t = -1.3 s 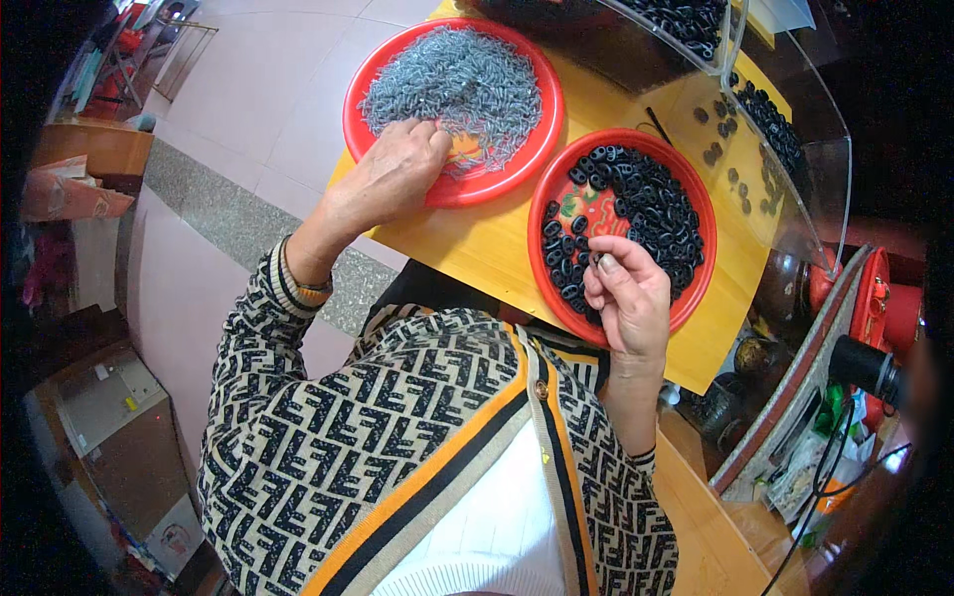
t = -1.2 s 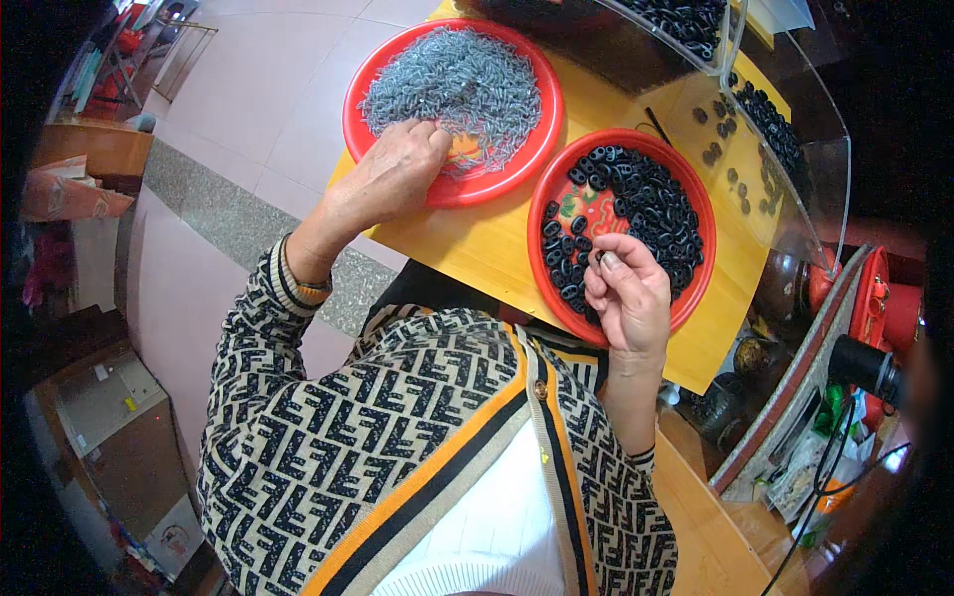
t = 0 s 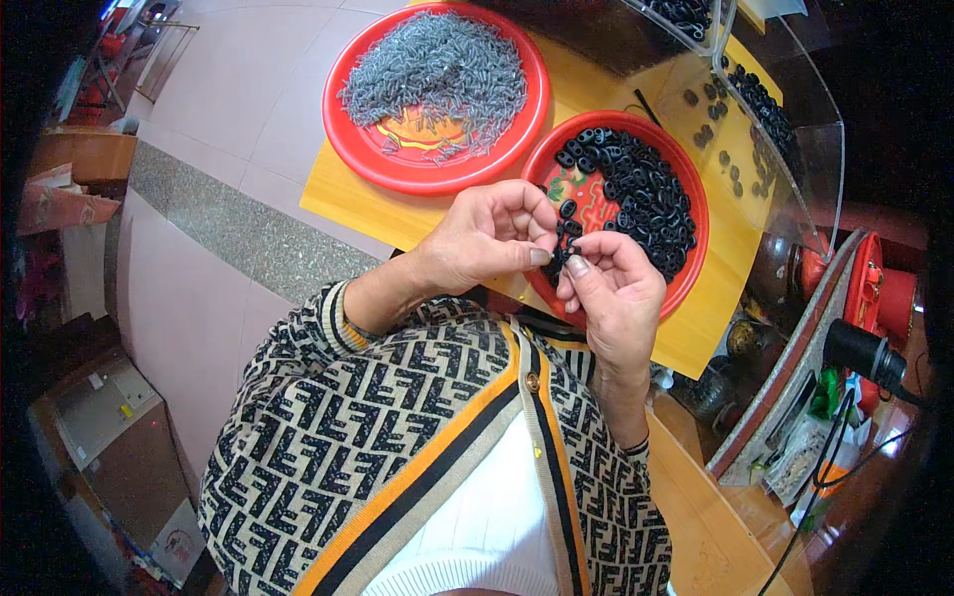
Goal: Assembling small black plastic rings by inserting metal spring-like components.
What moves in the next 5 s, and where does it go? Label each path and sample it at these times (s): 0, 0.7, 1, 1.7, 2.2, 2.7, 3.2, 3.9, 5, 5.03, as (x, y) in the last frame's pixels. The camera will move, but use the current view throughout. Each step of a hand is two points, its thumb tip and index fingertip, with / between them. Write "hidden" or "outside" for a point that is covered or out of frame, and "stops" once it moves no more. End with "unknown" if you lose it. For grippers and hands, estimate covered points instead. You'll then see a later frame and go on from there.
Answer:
small black plastic insert: (569, 253) (563, 261) (564, 259) (565, 260) (572, 250) (566, 255) (609, 253) (598, 258) (579, 232) (577, 232)
small metal spring: (553, 253) (554, 261) (556, 259) (560, 255) (563, 253) (558, 258) (599, 262) (589, 264) (568, 241) (567, 241)
left hand: (547, 253)/(550, 223) (552, 264)/(555, 238) (552, 263)/(555, 237) (554, 262)/(558, 243) (558, 256)/(557, 227) (556, 254)/(557, 234) (529, 191)/(547, 179) (547, 201)/(560, 189) (529, 223)/(552, 199) (528, 222)/(552, 199)
right hand: (575, 260)/(573, 243) (567, 270)/(567, 255) (569, 269)/(567, 256) (568, 268)/(569, 260) (568, 259)/(573, 247) (565, 263)/(563, 250) (611, 263)/(610, 251) (601, 265)/(599, 256) (580, 241)/(579, 233) (579, 241)/(578, 232)

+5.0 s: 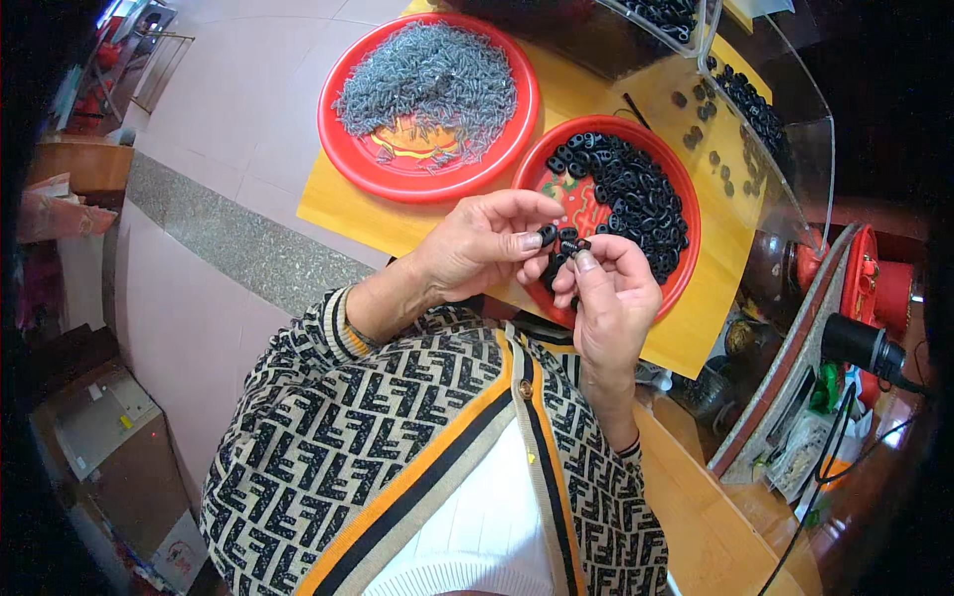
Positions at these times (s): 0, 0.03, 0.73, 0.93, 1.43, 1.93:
black plastic oval ring: (547, 234) (544, 234) (546, 242) (546, 243) (548, 249) (557, 254)
left hand: (535, 237)/(557, 213) (534, 236)/(556, 212) (540, 255)/(555, 223) (540, 259)/(554, 226) (542, 266)/(556, 229) (551, 268)/(563, 237)
right hand: (584, 253)/(583, 244) (583, 253)/(582, 244) (575, 258)/(577, 247) (572, 258)/(574, 248) (565, 259)/(568, 252) (580, 256)/(568, 247)

